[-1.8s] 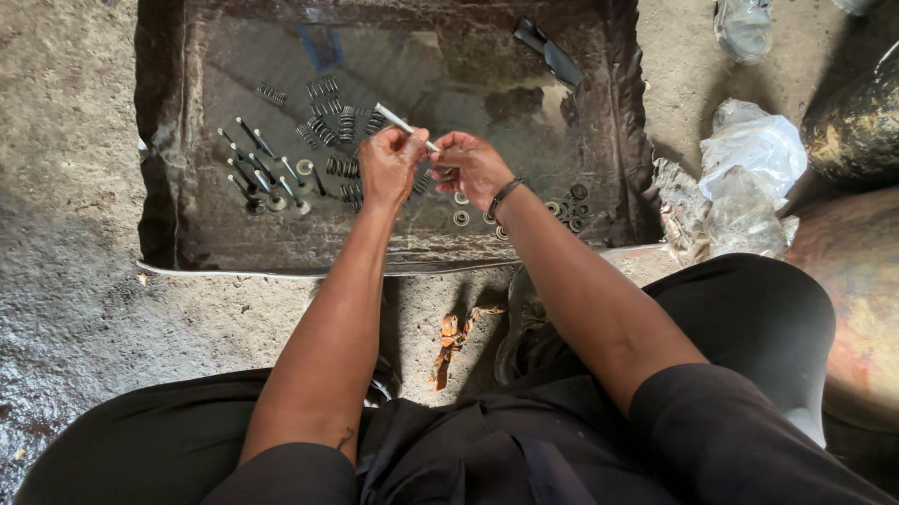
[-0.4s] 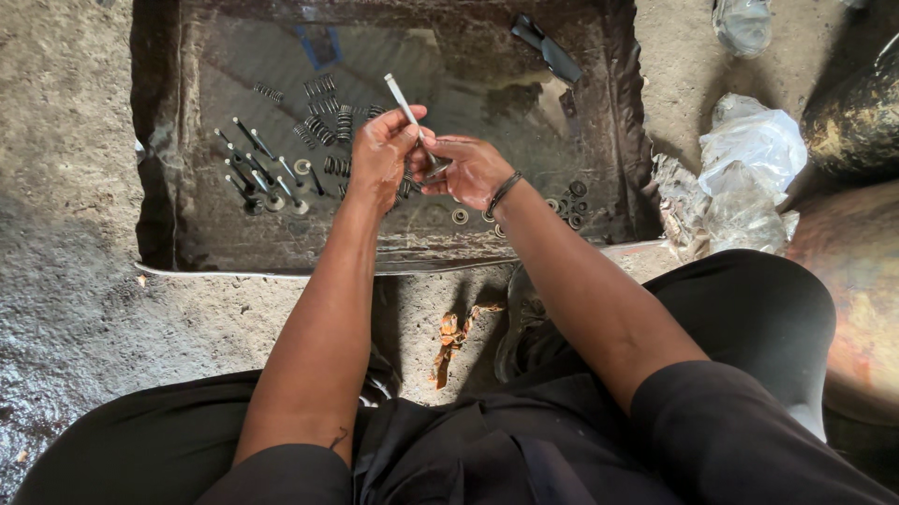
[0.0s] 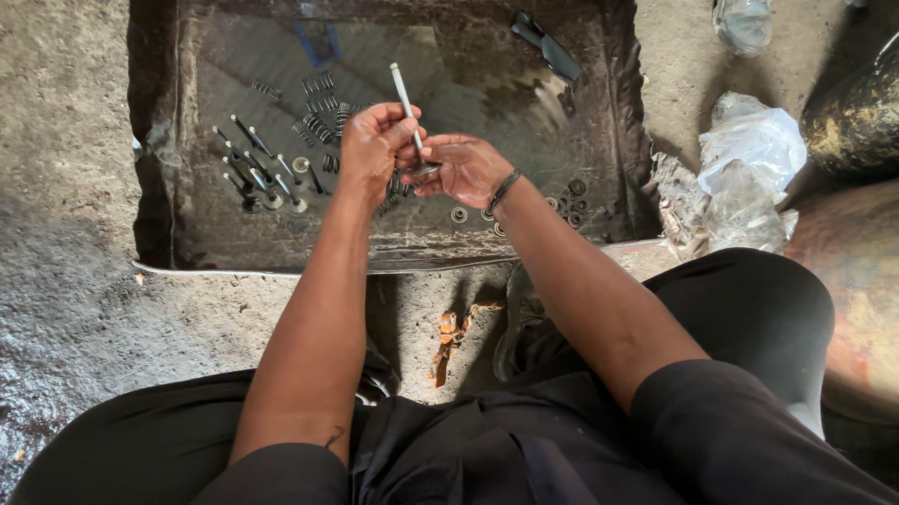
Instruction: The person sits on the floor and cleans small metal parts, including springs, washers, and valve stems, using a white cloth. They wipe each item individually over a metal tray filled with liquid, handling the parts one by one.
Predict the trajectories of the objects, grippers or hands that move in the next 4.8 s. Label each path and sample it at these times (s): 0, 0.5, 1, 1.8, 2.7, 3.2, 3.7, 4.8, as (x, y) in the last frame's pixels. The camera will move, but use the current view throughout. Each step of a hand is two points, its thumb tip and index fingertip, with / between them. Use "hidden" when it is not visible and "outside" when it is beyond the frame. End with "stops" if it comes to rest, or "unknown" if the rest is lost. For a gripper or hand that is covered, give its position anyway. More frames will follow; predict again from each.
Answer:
left hand: (413, 120)/(416, 113) (416, 120)/(406, 122) (414, 117)/(398, 123) (411, 114)/(397, 119) (406, 120)/(410, 105) (404, 114)/(414, 106) (390, 103)/(404, 95) (392, 102)/(405, 95)
right hand: (428, 148)/(411, 152) (422, 149)/(406, 158) (422, 154)/(403, 157) (425, 149)/(409, 150) (428, 144)/(415, 147) (430, 148)/(425, 149) (431, 153)/(420, 157) (430, 149)/(429, 151)

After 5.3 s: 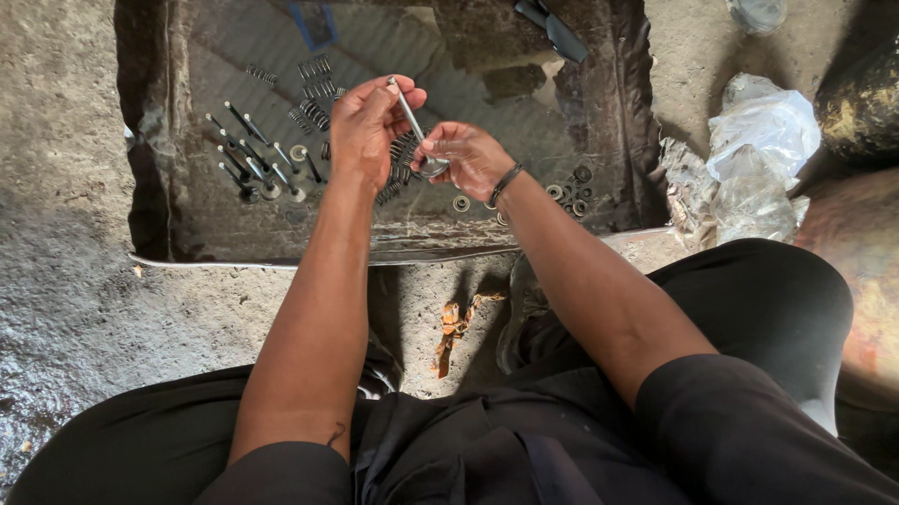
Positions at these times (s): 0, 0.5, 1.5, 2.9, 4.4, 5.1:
steel engine valve: (414, 125) (407, 128) (395, 114) (400, 112) (409, 113) (410, 112)
left hand: (391, 87)/(405, 82) (394, 90)/(407, 85) (386, 74)/(406, 70) (383, 79)/(409, 57) (417, 83)/(423, 56) (400, 74)/(421, 76)
right hand: (426, 141)/(432, 143) (406, 153)/(419, 150) (397, 142)/(394, 142) (397, 142)/(410, 139) (404, 141)/(427, 146) (401, 138)/(427, 143)

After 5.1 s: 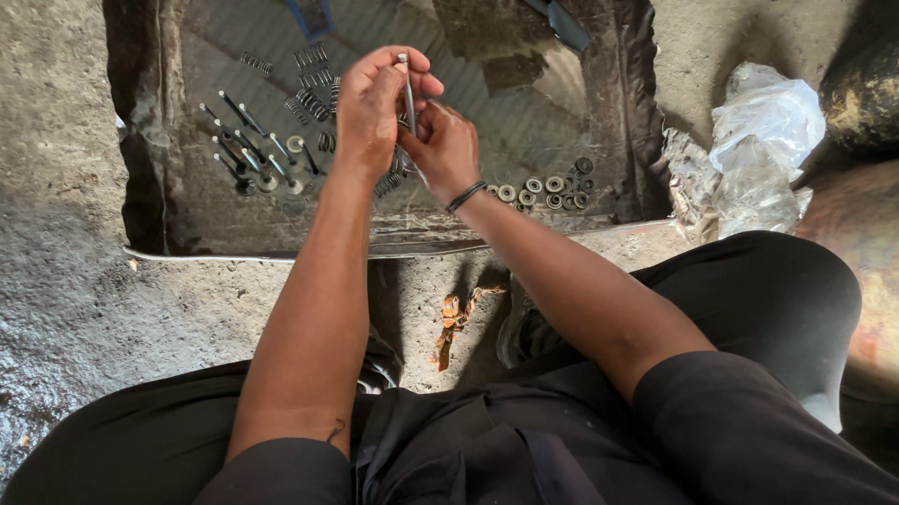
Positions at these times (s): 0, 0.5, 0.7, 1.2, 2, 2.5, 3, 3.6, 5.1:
steel engine valve: (410, 104) (410, 98) (420, 75) (419, 75) (430, 82) (428, 42) (421, 44) (439, 102) (383, 197)
left hand: (399, 64)/(421, 66) (421, 67)/(426, 57) (428, 58)/(427, 53) (425, 37)/(430, 37) (451, 35)/(430, 43) (445, 32)/(412, 40) (433, 33)/(409, 38) (453, 74)/(449, 78) (373, 168)/(390, 175)
right hand: (401, 131)/(427, 136) (406, 120)/(430, 131) (410, 107)/(438, 117) (439, 27)/(432, 21) (461, 4)/(456, 13) (452, 18)/(451, 30) (435, 21)/(422, 31) (452, 28)/(449, 42) (449, 107)/(437, 121)

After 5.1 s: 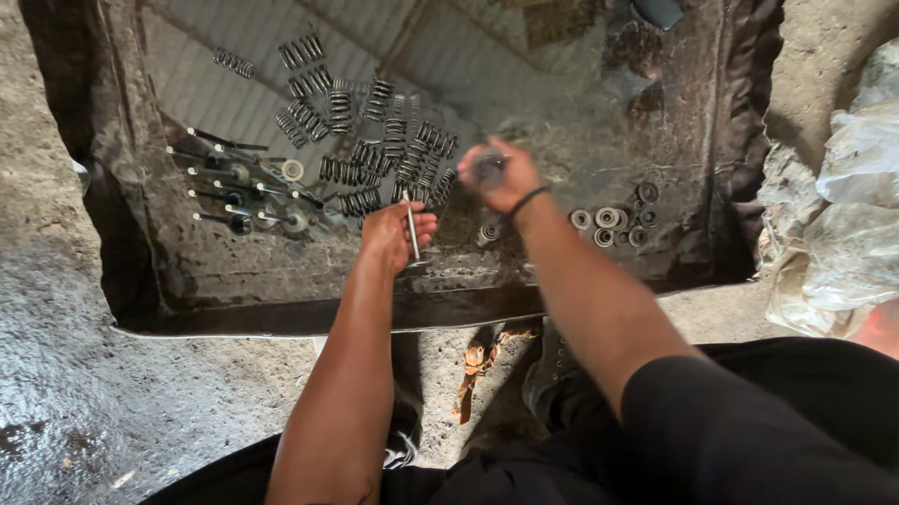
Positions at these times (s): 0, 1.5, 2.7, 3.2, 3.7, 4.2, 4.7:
steel engine valve: (413, 233) hidden (455, 230) (464, 225) (458, 240) (472, 245) (483, 257)
left hand: (403, 201)/(422, 207) (390, 156)/(402, 173) (458, 213)/(457, 217) (434, 213)/(425, 218) (454, 245)/(451, 235) (471, 257)/(465, 242) (459, 273)/(457, 265)
right hand: (494, 134)/(478, 154) (365, 135)/(391, 182) (452, 250)/(442, 224) (497, 211)/(494, 197) (462, 229)/(466, 222) (474, 207)/(472, 218) (490, 212)/(498, 229)

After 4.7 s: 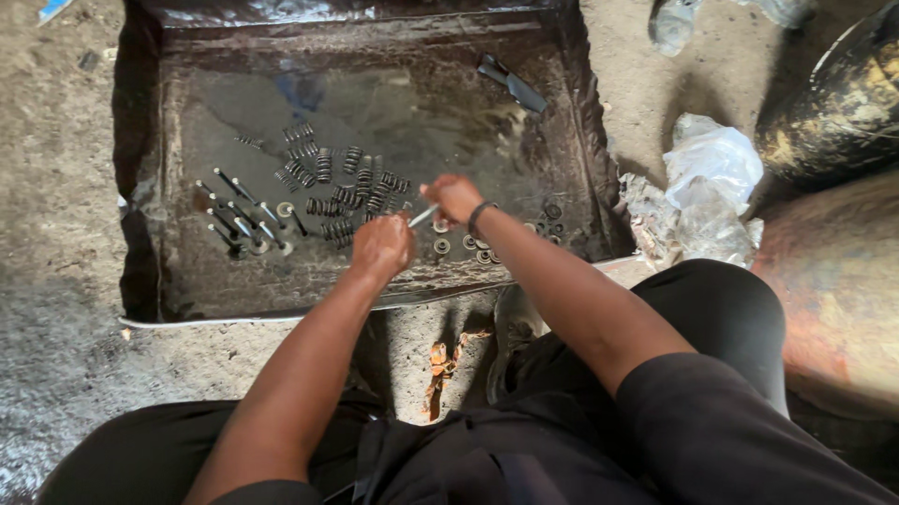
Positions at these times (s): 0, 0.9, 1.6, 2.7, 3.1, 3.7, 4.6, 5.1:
steel engine valve: (421, 216) (439, 230) hidden hidden (291, 253) (279, 248) stops
left hand: (403, 229)/(403, 230) (425, 252)/(427, 246) (437, 233)/(431, 224) (281, 238)/(278, 248) (293, 245)/(282, 249) (365, 191)/(352, 199) (413, 135)/(416, 147) (390, 160)/(401, 162)
right hand: (424, 187)/(432, 201) (442, 206)/(453, 221) (453, 207)/(462, 213) (429, 244)/(443, 248) (431, 247)/(443, 252) (463, 202)/(455, 209) (489, 154)/(481, 158) (466, 155)/(454, 156)

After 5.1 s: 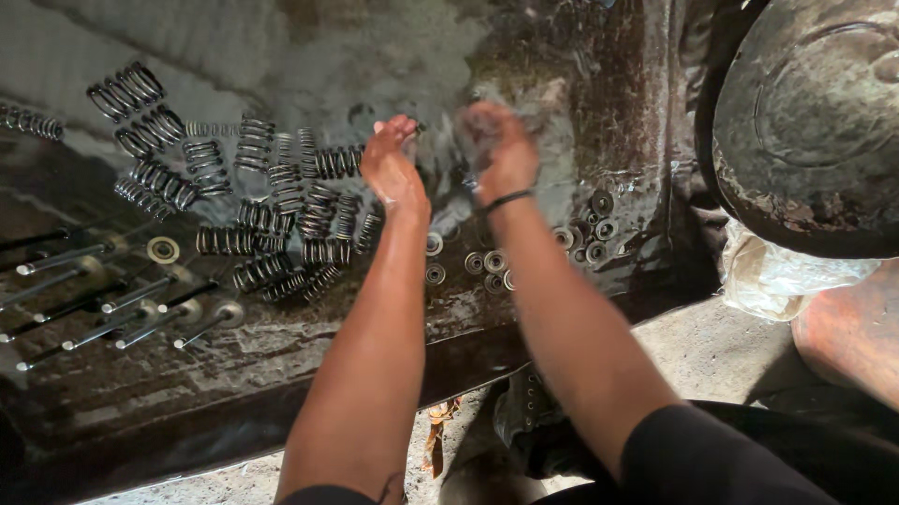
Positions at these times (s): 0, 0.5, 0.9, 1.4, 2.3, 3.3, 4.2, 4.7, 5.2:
left hand: (381, 125)/(397, 120) (431, 105)/(461, 110) (692, 67)/(690, 69) (563, 63)/(583, 66) (395, 136)/(417, 129) outside (413, 242)/(398, 257) (419, 202)/(407, 206) (386, 225)/(386, 232)
right hand: (506, 110)/(485, 107) (522, 114)/(500, 122) (713, 133)/(706, 110) (662, 86)/(656, 71) (474, 133)/(453, 140) (871, 5)/outside (463, 210)/(460, 218) (458, 235)/(464, 226) (427, 230)/(413, 203)

